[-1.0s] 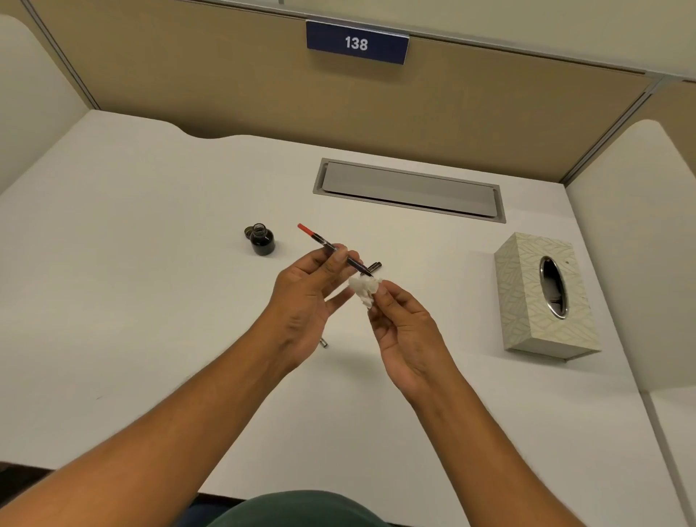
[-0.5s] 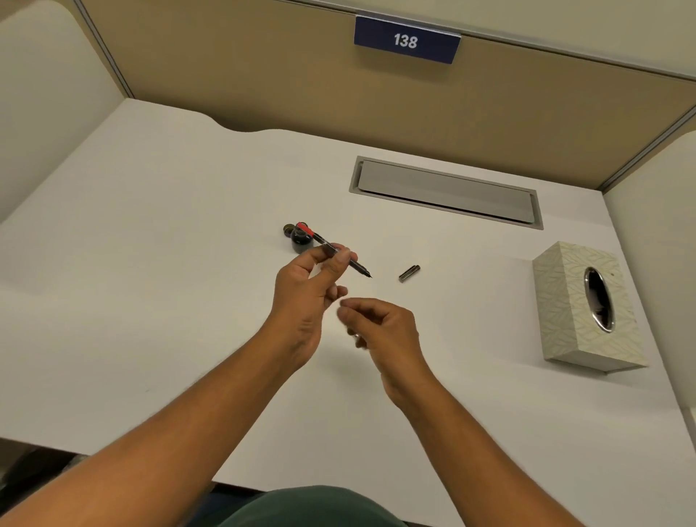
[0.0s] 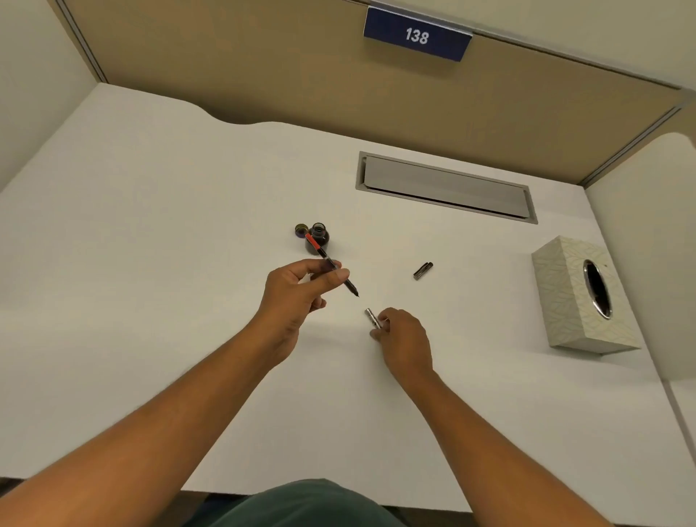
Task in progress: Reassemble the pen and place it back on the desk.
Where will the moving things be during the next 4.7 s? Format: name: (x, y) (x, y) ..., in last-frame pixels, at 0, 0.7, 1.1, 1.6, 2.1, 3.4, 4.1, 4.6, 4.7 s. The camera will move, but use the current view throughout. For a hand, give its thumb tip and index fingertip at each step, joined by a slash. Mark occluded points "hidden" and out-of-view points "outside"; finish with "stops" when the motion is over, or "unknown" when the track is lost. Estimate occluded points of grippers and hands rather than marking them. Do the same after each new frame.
black pen nib section with red converter: (332, 265) (324, 275) (323, 280) (322, 284) (331, 252) (313, 258) stops
silver pen barrel: (376, 323) (374, 247) (365, 257) (352, 283) (349, 280) (330, 286) (326, 286) (327, 290) (328, 294)
crumpled white tissue: hidden hidden hidden (312, 273) (265, 267) hidden hidden hidden hidden
left hand: (345, 274)/(342, 269) (323, 284)/(323, 278) (317, 288)/(322, 278) (330, 286)/(336, 260) (327, 267)/(293, 256) (315, 254)/(319, 254) (307, 251)/(313, 252) (310, 255)/(316, 254) (312, 257)/(319, 256)
right hand: (377, 332)/(380, 325) (385, 256)/(375, 244) (379, 261)/(366, 250) (366, 288)/(355, 277) (352, 289)/(350, 278) (336, 286)/(340, 288) (330, 289)/(335, 282) (331, 292)/(317, 304) (339, 289)/(314, 307)

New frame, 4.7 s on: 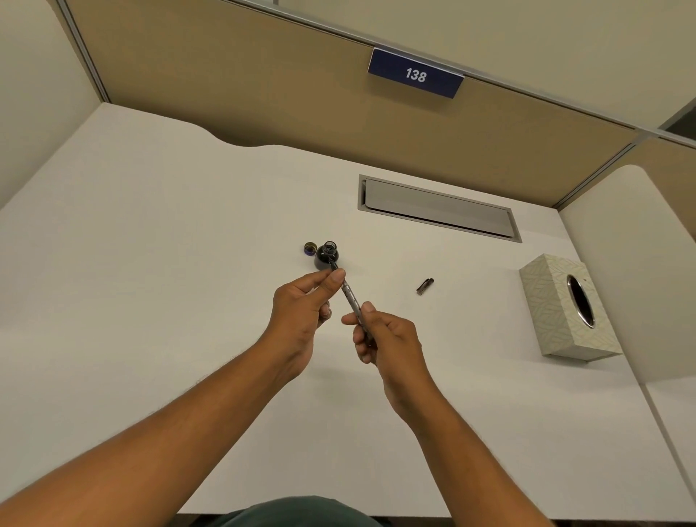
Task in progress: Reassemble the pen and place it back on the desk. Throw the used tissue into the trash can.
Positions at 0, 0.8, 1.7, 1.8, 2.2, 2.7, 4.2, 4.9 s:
black pen nib section with red converter: (340, 277) (372, 292) (422, 301) (418, 294) (409, 288) (407, 286) (421, 315) hidden
silver pen barrel: (357, 308) (381, 316) (420, 318) (418, 311) (411, 301) (413, 305) stops
crumpled white tissue: hidden hidden hidden (383, 326) (386, 320) (386, 318) (284, 387) outside
left hand: (344, 273)/(343, 272) (367, 288)/(364, 287) (404, 299)/(403, 300) (386, 304)/(390, 311) (388, 316)/(387, 309) (395, 316)/(387, 309) (275, 395)/(275, 383) outside
right hand: (367, 303)/(344, 320) (382, 320)/(383, 320) (419, 322)/(418, 320) (420, 315)/(418, 312) (412, 304)/(411, 308) (411, 304)/(411, 303) (283, 390)/(287, 381) outside

